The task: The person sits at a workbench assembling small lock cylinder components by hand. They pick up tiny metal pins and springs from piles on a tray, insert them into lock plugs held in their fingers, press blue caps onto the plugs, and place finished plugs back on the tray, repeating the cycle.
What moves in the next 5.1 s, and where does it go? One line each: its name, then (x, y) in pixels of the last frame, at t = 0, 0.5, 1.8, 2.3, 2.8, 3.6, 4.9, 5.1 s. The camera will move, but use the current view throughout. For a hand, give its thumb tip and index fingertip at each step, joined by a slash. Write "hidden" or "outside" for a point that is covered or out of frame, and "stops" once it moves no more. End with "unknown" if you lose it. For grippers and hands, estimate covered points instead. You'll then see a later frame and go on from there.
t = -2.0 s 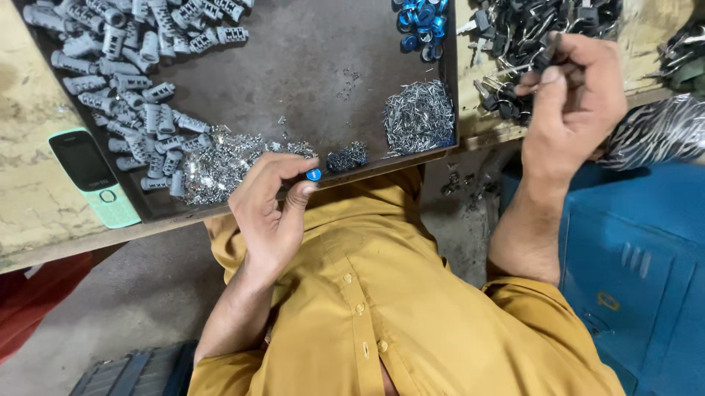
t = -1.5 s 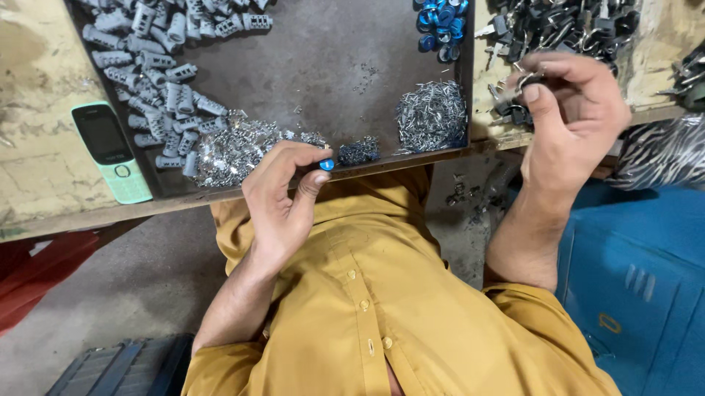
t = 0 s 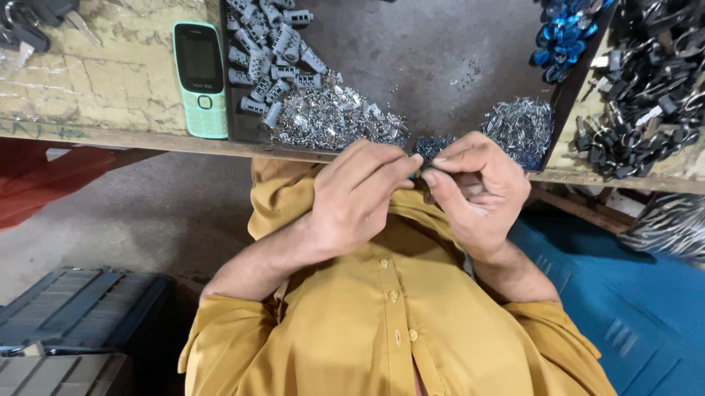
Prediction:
tiny metal lock piece: hidden hidden hidden (401, 185) (408, 171) hidden hidden hidden
left hand: (398, 178)/(412, 156) (337, 148)/(327, 126) (361, 151)/(356, 142) (396, 181)/(392, 182) (401, 174)/(398, 175) (396, 165)/(388, 171) (396, 172)/(389, 174) (395, 172)/(387, 174)
right hand: (432, 171)/(441, 167) (432, 140)/(430, 117) (403, 87)/(406, 77) (390, 187)/(411, 181) (468, 112)/(484, 85) (482, 99)/(484, 84) (484, 101)/(486, 89) (479, 102)/(478, 92)

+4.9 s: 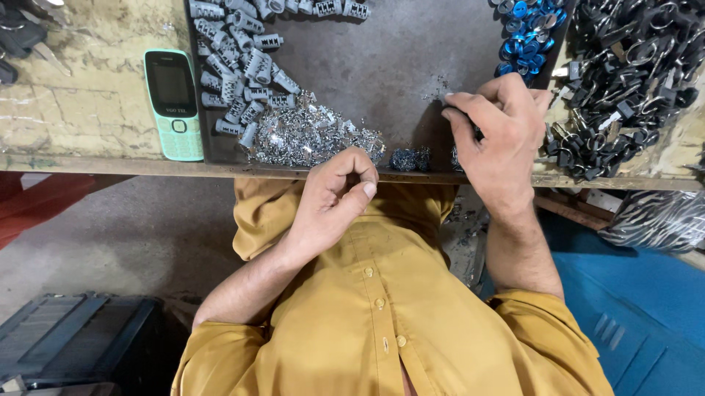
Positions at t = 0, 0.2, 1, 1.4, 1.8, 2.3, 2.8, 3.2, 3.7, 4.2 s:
left hand: (370, 187)/(364, 190) (369, 188)/(362, 190) (384, 191)/(380, 191) (384, 195)/(382, 195) (376, 194)/(374, 196) (381, 191)/(378, 194) (378, 179)/(373, 186) stops
right hand: (452, 115)/(452, 104) (447, 116)/(445, 107) (403, 187)/(410, 181) (390, 192)/(403, 188) (390, 193)/(398, 183) (393, 187)/(397, 178) (455, 122)/(452, 106) (460, 115)/(455, 103) (456, 114)/(455, 107) (456, 111)/(455, 103)

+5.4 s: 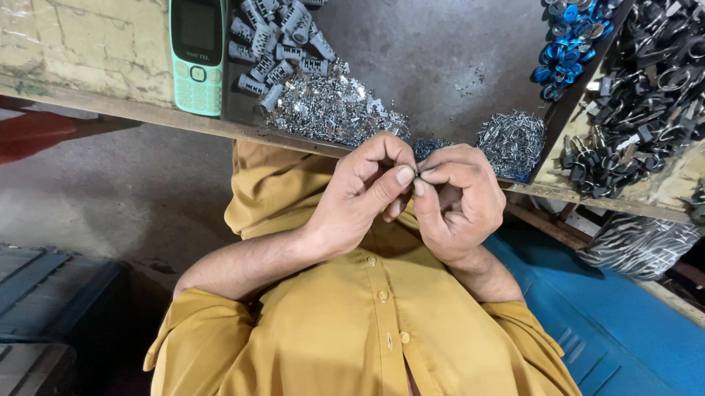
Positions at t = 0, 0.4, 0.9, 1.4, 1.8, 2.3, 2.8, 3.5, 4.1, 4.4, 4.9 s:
grey lock plug: hidden hidden hidden hidden (368, 142) (402, 169) (399, 180) (409, 161) (411, 163) stops
tiny metal lock piece: (416, 173) (411, 173) (396, 166) (372, 154) (350, 144) (391, 168) hidden hidden hidden hidden hidden
left hand: (406, 171)/(406, 176) (405, 172)/(399, 177) (391, 162)/(385, 168) (326, 158)/(321, 166) (341, 146)/(339, 152) (385, 171)/(375, 168) (395, 180)/(375, 175) (403, 172)/(401, 162) (389, 143)/(391, 135) (390, 146)/(395, 133) (415, 174)/(409, 166)
right hand: (416, 173)/(431, 170) (404, 176)/(424, 171) (410, 162)/(427, 151) (310, 22)/outside (372, 143)/(369, 120) (403, 163)/(408, 149) (411, 169)/(412, 163) (415, 161)/(425, 154) (574, 19)/outside (551, 42)/(555, 35) (425, 175)/(428, 152)

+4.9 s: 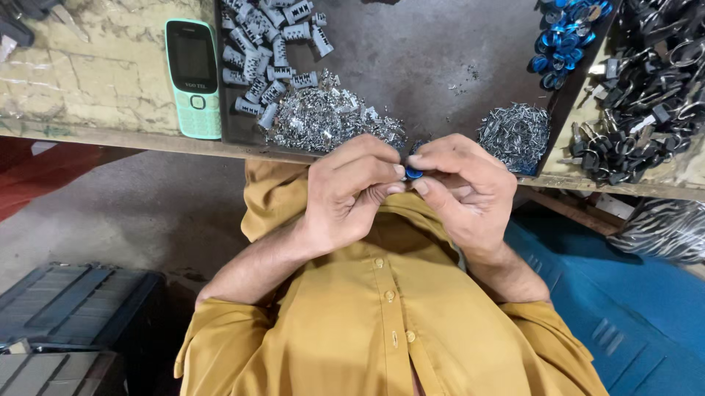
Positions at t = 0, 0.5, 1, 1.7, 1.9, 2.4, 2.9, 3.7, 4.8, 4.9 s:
grey lock plug: (403, 174) (406, 163) (407, 148) (391, 154) (387, 156) (374, 161) (388, 187) (398, 197) (397, 194) (393, 144)
blue lock cap: (413, 173) (411, 165) (411, 148) (399, 154) (395, 156) (386, 161) (394, 187) (407, 197) (401, 194) (406, 134)
bunch of black-headed keys: hidden hidden outside (434, 188) (429, 175) (401, 152) (411, 179) (431, 189) (414, 192) (415, 134)
left hand: (405, 182)/(398, 176) (435, 167)/(438, 152) (428, 146)/(437, 131) (400, 194)/(418, 172) (405, 182)/(416, 164) (373, 167)/(370, 144) (376, 190)/(383, 177) (389, 197)/(407, 195) (386, 204)/(399, 172) (377, 191)/(365, 142)
right hand: (417, 182)/(417, 160) (446, 180)/(459, 151) outside (427, 193)/(435, 178) (421, 178)/(448, 163) (388, 156)/(371, 124) (399, 183)/(391, 149) (378, 225)/(414, 188) (392, 210)/(369, 144) (399, 143)/(390, 107)

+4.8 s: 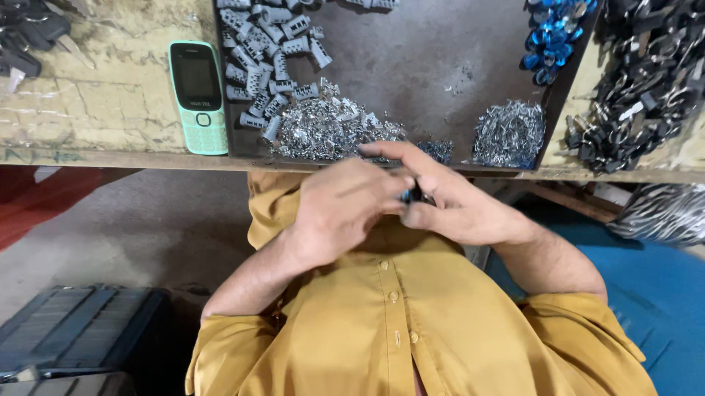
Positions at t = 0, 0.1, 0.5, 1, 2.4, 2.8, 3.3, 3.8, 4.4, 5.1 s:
grey lock plug: (402, 196) (395, 147) (422, 38) stops
blue lock cap: (407, 196) (407, 137) (432, 27) stops
bunch of black-headed keys: (420, 192) (417, 136) (453, 11) stops
tiny metal lock piece: hidden hidden hidden (399, 207) (429, 190) (426, 193) (424, 176) (425, 179) (428, 189) (423, 184)
left hand: (394, 206)/(406, 175) (386, 195)/(371, 149) (335, 152)/(325, 140) (396, 206)/(395, 205) (417, 191)/(414, 189) (418, 192)/(413, 191) (419, 179)/(414, 179) (420, 178)/(417, 180) (418, 185)/(418, 190) (416, 183)/(413, 186)
right hand: (401, 212)/(373, 149) (403, 147)/(392, 113) (381, 107)/(371, 104) (402, 202)/(410, 201) (436, 191)/(436, 183) (433, 196)/(434, 187) (510, 151)/(519, 128) (558, 126)/(556, 126) (427, 192)/(443, 193) (422, 185)/(436, 185)

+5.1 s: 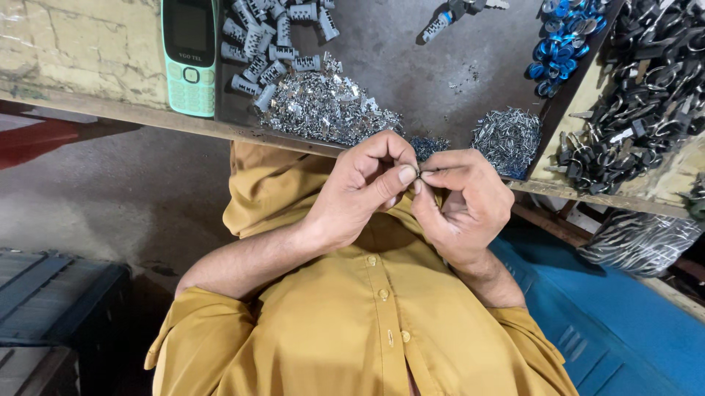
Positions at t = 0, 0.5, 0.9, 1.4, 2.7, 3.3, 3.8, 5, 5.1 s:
grey lock plug: hidden hidden hidden outside (427, 176) (429, 177) (423, 177) stops
left hand: (411, 172)/(408, 175) (407, 166)/(404, 168) (402, 172)/(396, 171) (384, 156)/(377, 159) (400, 172)/(393, 171) (406, 174)/(400, 173) (407, 176)/(398, 175) stops
right hand: (417, 176)/(432, 176) (415, 171)/(429, 169) (405, 172)/(423, 168) outside (430, 176)/(435, 160) (425, 175)/(438, 163) (419, 178)/(435, 162) (418, 175)/(428, 162) (420, 174)/(425, 161)

